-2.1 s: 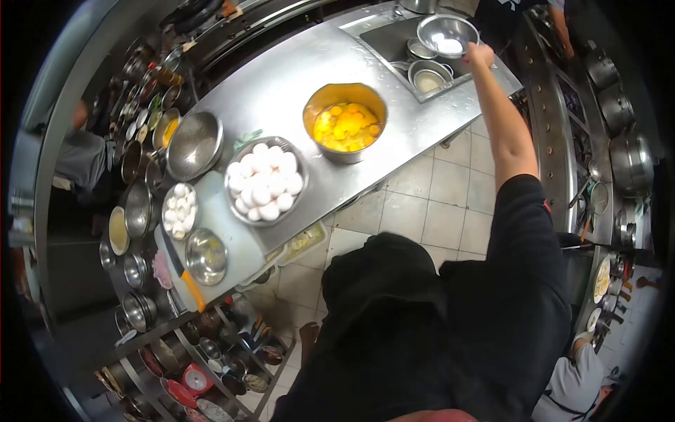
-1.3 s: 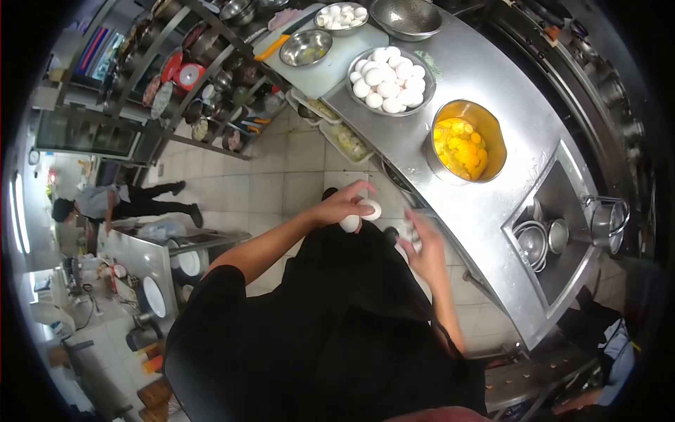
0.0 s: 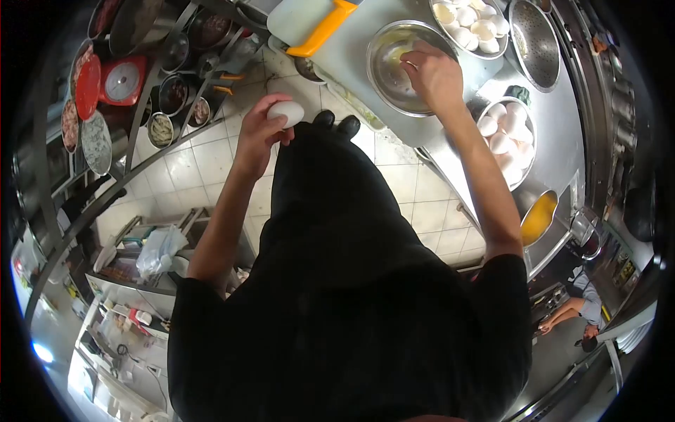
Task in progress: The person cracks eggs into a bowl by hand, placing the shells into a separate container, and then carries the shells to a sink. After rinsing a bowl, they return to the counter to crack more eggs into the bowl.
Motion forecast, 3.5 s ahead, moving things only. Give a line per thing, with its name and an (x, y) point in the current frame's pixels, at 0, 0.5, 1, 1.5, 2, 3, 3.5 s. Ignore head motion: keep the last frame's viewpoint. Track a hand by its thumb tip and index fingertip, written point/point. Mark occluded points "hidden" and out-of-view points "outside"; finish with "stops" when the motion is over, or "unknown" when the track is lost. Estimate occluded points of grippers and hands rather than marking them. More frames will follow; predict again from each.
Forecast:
white egg: (485, 81) (492, 50) (497, 28) hidden hidden (467, 94) (444, 85)
white egg: (285, 114) (279, 151) (286, 81) (363, 14) (396, 28) (424, 62) (429, 57)
left hand: (285, 114)/(290, 96) (279, 153)/(279, 134) (287, 85)/(294, 64) (361, 20)/(378, 4) (398, 34)/(411, 17) (419, 73)/(437, 51) (417, 59)/(439, 46)
right hand: (406, 60)/(409, 60) (398, 54)/(400, 58) (474, 14)/(477, 12) (498, 23)/(498, 19) (374, 219)/(378, 219) (482, 89)/(469, 73) (435, 75)/(446, 55)

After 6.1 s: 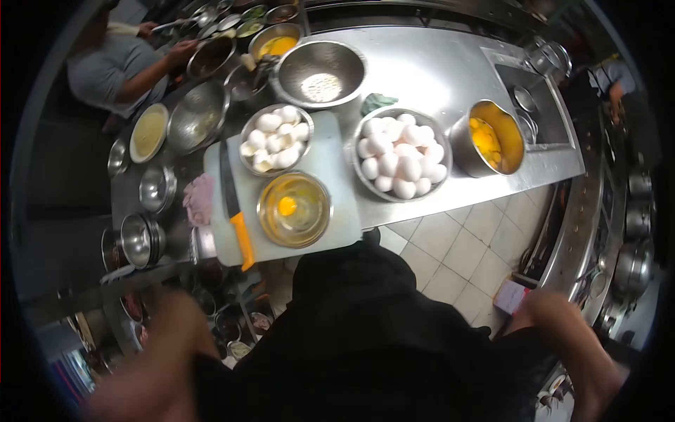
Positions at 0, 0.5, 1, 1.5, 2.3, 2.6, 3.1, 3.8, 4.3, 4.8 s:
white egg: hidden (467, 197) (329, 182) (293, 209) (308, 147) (432, 234) (496, 214) (308, 215) (307, 215) (315, 195)
white egg: hidden (413, 163) (295, 208) (272, 211) (255, 143) hidden hidden hidden hidden hidden
white egg: hidden hidden hidden hidden hidden hidden (437, 118) (283, 216) (283, 213) (278, 201)

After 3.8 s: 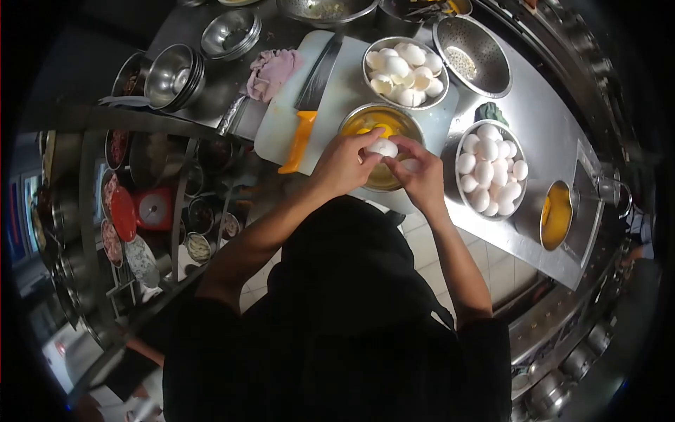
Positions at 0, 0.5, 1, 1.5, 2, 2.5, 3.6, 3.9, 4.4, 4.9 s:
white egg: (409, 166) (405, 165) (424, 153) (408, 155) (424, 148) (422, 156) (490, 272) (523, 228) (417, 158) (405, 156)
white egg: (382, 149) (382, 145) (383, 130) (383, 123) (384, 125) (398, 87) hidden hidden hidden hidden
white egg: hidden hidden hidden hidden hidden hidden hidden (500, 157) (384, 149) (377, 135)
white egg: hidden hidden hidden hidden hidden hidden hidden (480, 153) (352, 153) (360, 143)
left hand: (374, 154)/(383, 128) (375, 147)/(392, 129) (375, 137)/(390, 117) (376, 132)/(383, 107) (368, 131)/(386, 110) (392, 101)/(401, 75) (498, 184)/(508, 171) (494, 167)/(505, 145) (377, 160)/(386, 131) (372, 140)/(386, 117)
right hand: (389, 160)/(394, 138) (391, 157)/(397, 134) (409, 146)/(409, 130) (399, 137)/(397, 129) (412, 137)/(409, 120) (419, 138)/(416, 119) (487, 268)/(485, 260) (511, 238)/(531, 217) (429, 142)/(416, 130) (394, 149)/(396, 126)

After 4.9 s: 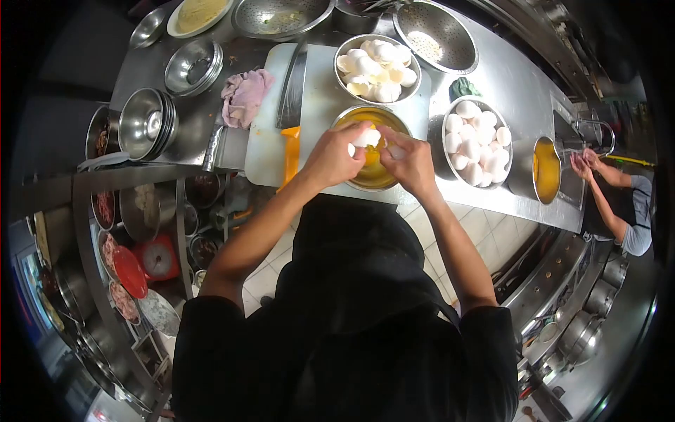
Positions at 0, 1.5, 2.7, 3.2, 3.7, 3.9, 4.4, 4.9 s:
white egg: (397, 152) (444, 107) hidden hidden hidden hidden (452, 144) hidden
white egg: (351, 150) (315, 165) (320, 146) (360, 134) (358, 138) (373, 142) (389, 149) (378, 142)
left hand: (362, 144)/(371, 119) (318, 170)/(312, 149) (326, 154)/(323, 128) (367, 143)/(361, 117) (362, 149)/(356, 116) (377, 157)/(374, 122) (394, 164)/(393, 129) (366, 141)/(377, 123)
right hand: (384, 148)/(382, 125) (425, 99)/(431, 98) (412, 63)/(406, 59) (422, 66)/(416, 57) (443, 257)/(446, 255) (452, 258)/(452, 250) (432, 153)/(437, 127) (380, 157)/(391, 132)

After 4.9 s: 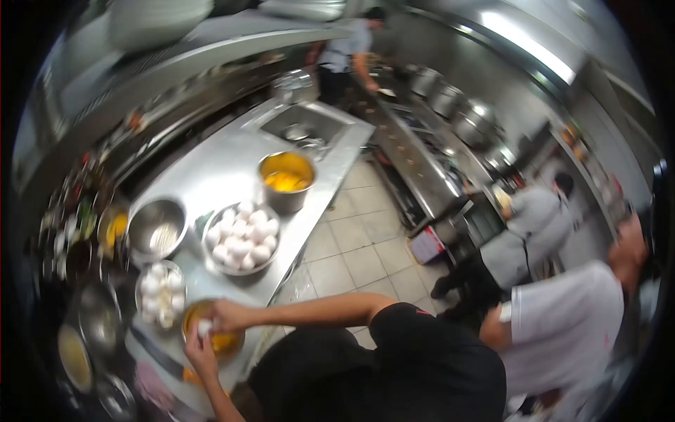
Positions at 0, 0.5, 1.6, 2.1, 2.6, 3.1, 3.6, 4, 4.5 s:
white egg: hidden hidden hidden hidden hidden hidden (325, 242) (267, 226) (211, 275)
white egg: (205, 328) (208, 331) (196, 314) (129, 281) (133, 288) (138, 295) hidden hidden hidden
white egg: hidden hidden hidden hidden hidden hidden hidden (227, 247) (206, 308)
left hand: (206, 333)/(196, 318) (210, 328)/(206, 312) (199, 312)/(188, 299) (127, 282)/(115, 268) (124, 272)/(121, 260) (232, 254)/(232, 238) (262, 233)/(252, 221) (237, 250)/(221, 243) (213, 306)/(195, 303)
right hand: (211, 335)/(198, 318) (221, 325)/(215, 317) (370, 377)/(370, 375) (374, 394)/(374, 396) (353, 401)/(355, 399) (341, 354)/(345, 355) (324, 245)/(317, 241) (269, 217)/(254, 221) (211, 292)/(194, 271)

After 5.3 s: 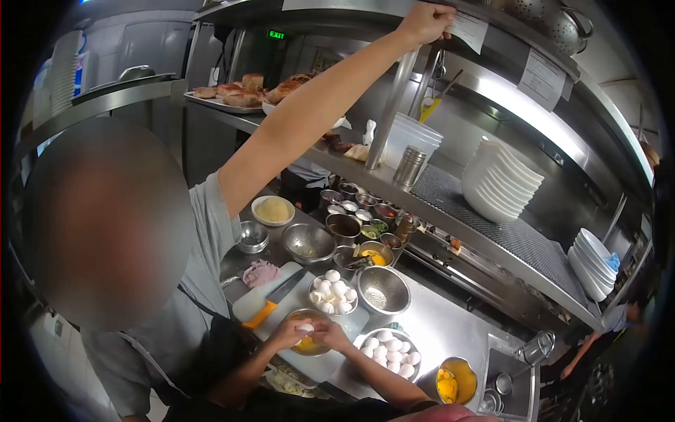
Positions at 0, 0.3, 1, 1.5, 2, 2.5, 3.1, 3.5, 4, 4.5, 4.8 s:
white egg: hidden hidden hidden hidden hidden (329, 322) (325, 336) (352, 294) (350, 380) outside (383, 401)
white egg: (306, 327) (309, 330) (306, 326) (354, 289) hidden hidden hidden hidden hidden hidden hidden
white egg: hidden hidden hidden (298, 304) (307, 311) (315, 323) (308, 322) (322, 300) hidden hidden hidden
left hand: (354, 214)/(373, 191) (314, 329)/(318, 319) (304, 330)/(313, 307) (302, 305)/(305, 297) (306, 314)/(313, 305) (314, 327)/(322, 316) (305, 322)/(320, 313) (321, 306)/(327, 294) (348, 309)/(358, 306) (395, 348)/(401, 340) (374, 325)/(381, 317)
right hand: (310, 330)/(310, 324) (311, 332)/(314, 325) (316, 332)/(311, 319) (358, 291)/(365, 287) (360, 306)/(363, 310) (319, 326)/(330, 313) (321, 331)/(324, 319) (346, 289)/(353, 281) (368, 337)/(373, 341) outside (373, 403)/(386, 394)

